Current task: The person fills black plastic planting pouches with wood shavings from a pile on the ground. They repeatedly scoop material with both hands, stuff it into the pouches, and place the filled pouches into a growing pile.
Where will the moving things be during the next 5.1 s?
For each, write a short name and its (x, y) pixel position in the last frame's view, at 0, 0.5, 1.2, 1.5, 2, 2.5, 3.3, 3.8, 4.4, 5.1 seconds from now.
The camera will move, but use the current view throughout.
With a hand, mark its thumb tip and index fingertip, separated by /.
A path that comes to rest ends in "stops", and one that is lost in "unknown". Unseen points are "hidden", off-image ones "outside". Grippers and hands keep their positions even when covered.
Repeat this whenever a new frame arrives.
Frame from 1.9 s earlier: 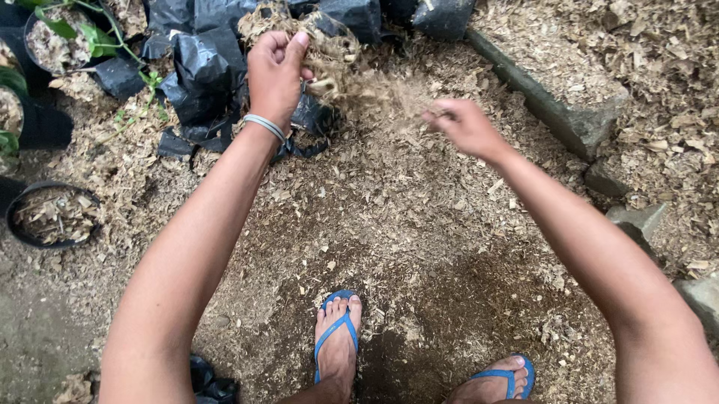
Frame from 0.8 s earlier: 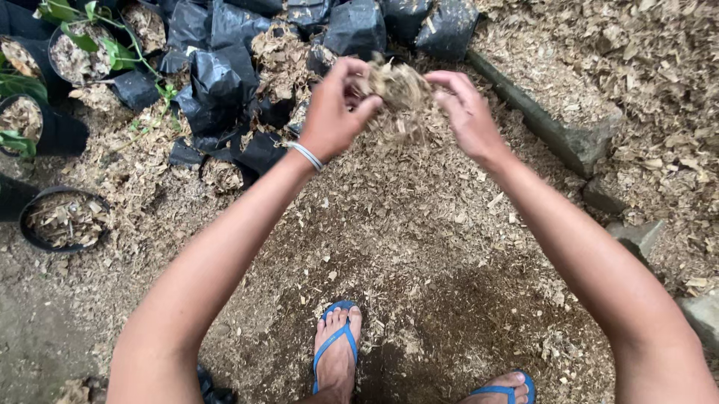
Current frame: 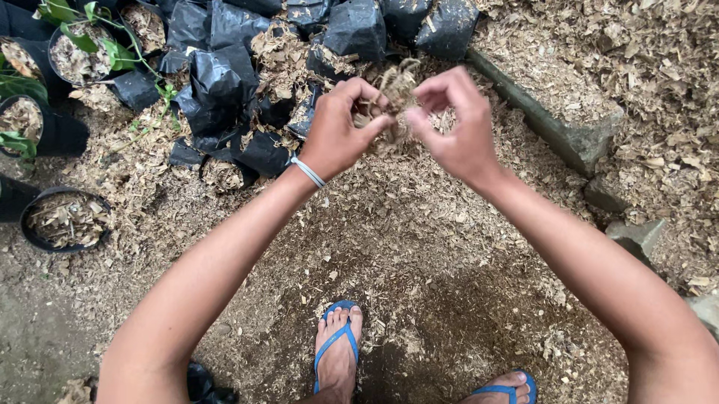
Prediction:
clump of dry roots and shavings: (390, 99) (386, 105) (384, 113) (385, 114) (383, 114) (276, 162) hidden hidden hidden hidden
left hand: (389, 119)/(379, 109) (387, 128)/(381, 107) (387, 132)/(381, 121) (386, 131)/(383, 119) (384, 130)/(379, 120) (279, 170)/(282, 168) (286, 274)/(277, 255) (350, 249)/(334, 210) (350, 254)/(334, 210) (391, 138)/(352, 130)
right hand: (411, 108)/(416, 98) (411, 109)/(402, 105) (396, 124)/(397, 114) (392, 127)/(397, 115) (401, 116)/(396, 99) (415, 141)/(422, 120) (420, 194)/(406, 164) outside (417, 234)/(390, 217) (461, 134)/(486, 129)

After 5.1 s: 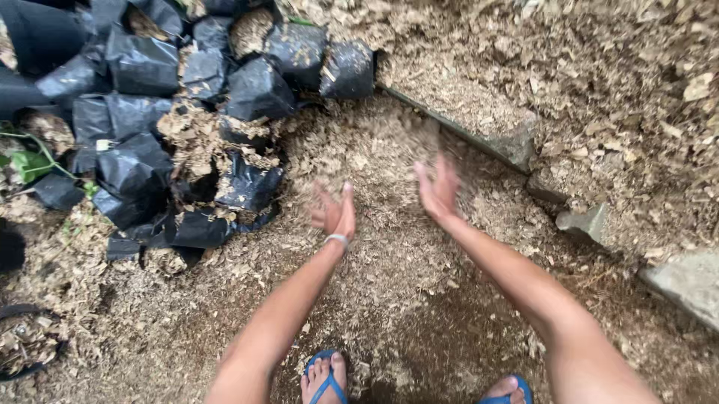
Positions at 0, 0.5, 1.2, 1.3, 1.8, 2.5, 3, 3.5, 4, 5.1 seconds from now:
black plastic planting pouch: (249, 185) (249, 185) (249, 185) (264, 179) (279, 208) (290, 206) (293, 209) (292, 219) (275, 208) (243, 157)
left hand: (350, 183)/(311, 182) (348, 205)/(314, 193) (276, 204)/(224, 159) (281, 207)/(230, 162) (278, 236)/(259, 178) (296, 231)/(277, 177) (295, 227)/(274, 178) (290, 236)/(276, 184) (282, 223)/(259, 173) (252, 179)/(212, 122)
right hand: (416, 163)/(440, 149) (389, 174)/(409, 153) (366, 182)/(375, 154) (363, 181)/(365, 164) (304, 189)/(298, 175) (340, 172)/(338, 158) (310, 171)/(304, 154) (303, 175)/(301, 171) (348, 158)/(341, 156) (260, 373)/(245, 346)

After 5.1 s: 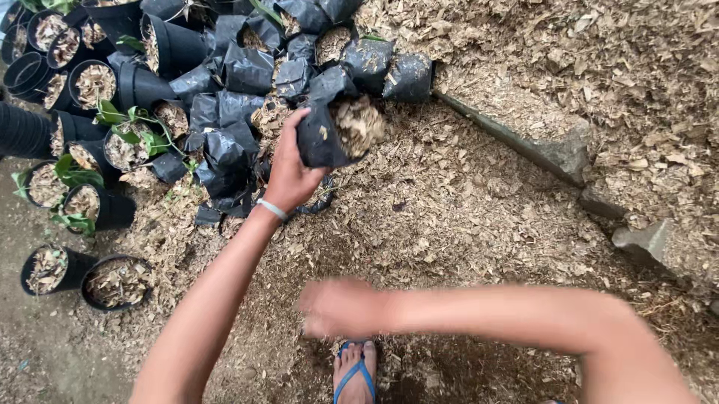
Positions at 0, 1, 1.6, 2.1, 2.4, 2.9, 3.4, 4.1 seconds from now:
black plastic planting pouch: (329, 132) (367, 156) (380, 159) (373, 145) (397, 138) (400, 149) (421, 151) (333, 167)
left hand: (331, 162)/(309, 111) (357, 132)/(352, 137) (352, 134)/(347, 150) (357, 125)/(342, 123) (357, 121)/(368, 128) (368, 133)/(367, 140) (385, 137)/(381, 145) (316, 154)/(309, 157)
right hand: (313, 331)/(304, 308) (376, 166)/(374, 161) (412, 158)/(411, 160) (433, 150)/(431, 139) (403, 147)/(395, 133) (407, 147)/(392, 137) (406, 154)/(395, 145) (435, 175)/(437, 158)

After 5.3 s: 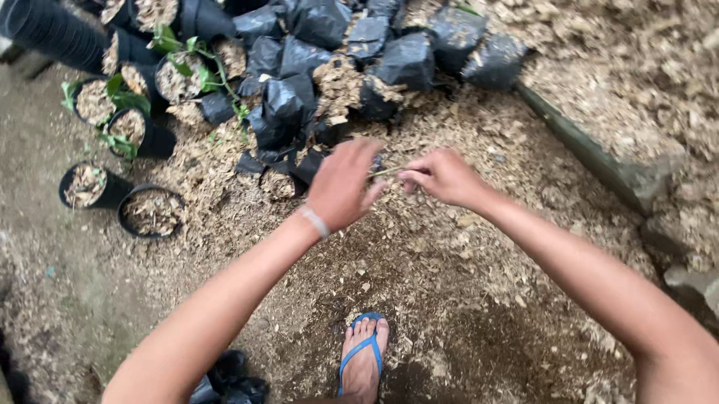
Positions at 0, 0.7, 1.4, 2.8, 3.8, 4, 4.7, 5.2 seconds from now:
black plastic planting pouch: (357, 165) (357, 165) (376, 173) (397, 132) (466, 128) (465, 131) (457, 117) (486, 120)
brown clump of wood shavings: hidden hidden hidden hidden hidden (477, 170) (510, 140) hidden
left hand: (383, 181)/(377, 143) (376, 336)/(375, 316) (341, 175)/(357, 190) (375, 104)/(395, 114) (461, 115)/(445, 89) (448, 102)/(441, 98) (429, 92)/(421, 92) (467, 133)/(456, 92)
right hand: (400, 175)/(400, 185) (386, 198)/(377, 181) (395, 177)/(401, 168) (441, 167)/(442, 164) (486, 133)/(473, 126) (469, 135)/(455, 133) (503, 145)/(517, 138) (484, 126)/(472, 122)

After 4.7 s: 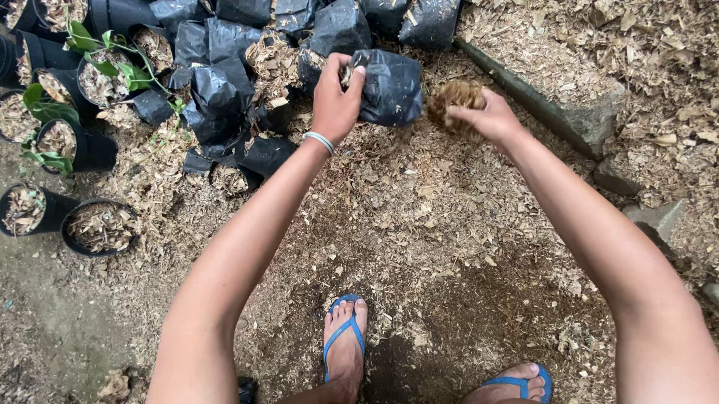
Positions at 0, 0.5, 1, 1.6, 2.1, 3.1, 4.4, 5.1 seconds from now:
black plastic planting pouch: (388, 88) (410, 85) (407, 93) (391, 96) (382, 104) (373, 60) (158, 380) (158, 380)
black plastic planting pouch: (267, 155) (267, 155) (267, 155) (267, 155) (267, 155) (267, 155) (373, 153) (376, 155)
left hand: (363, 67)/(357, 70) (404, 103)/(391, 64) (388, 63)/(396, 53) (378, 57)/(391, 34) (371, 61)/(384, 34) (372, 73)/(352, 47) (370, 173)/(364, 153) (368, 173)/(358, 139)
right hand: (448, 112)/(462, 104) (421, 94)/(410, 93) (408, 116)/(401, 117) (404, 122)/(391, 111) (395, 129)/(383, 113) (453, 123)/(458, 104) (368, 183)/(377, 132) (399, 148)/(397, 126)

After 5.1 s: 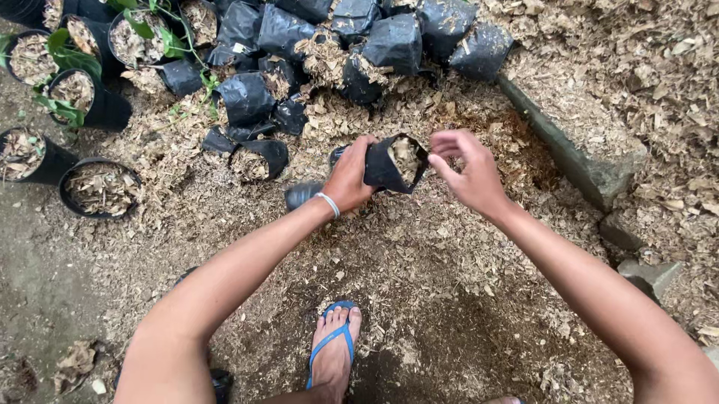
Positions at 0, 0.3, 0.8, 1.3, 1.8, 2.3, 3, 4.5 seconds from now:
black plastic planting pouch: (395, 164) (407, 154) (441, 128) (428, 112) (445, 82) (459, 87) (461, 95) (458, 48)
left hand: (384, 180)/(382, 144) (400, 165)/(395, 123) (448, 112)/(440, 99) (427, 78)/(415, 77) (440, 76)/(421, 36) (446, 78)/(432, 53) (441, 71)/(434, 72) (427, 44)/(417, 42)
right hand: (424, 163)/(426, 141) (421, 144)/(408, 151) (451, 127)/(437, 126) (449, 125)/(446, 105) (456, 93)/(447, 78) (477, 95)/(463, 79) (463, 102)/(455, 90) (464, 85)/(456, 82)

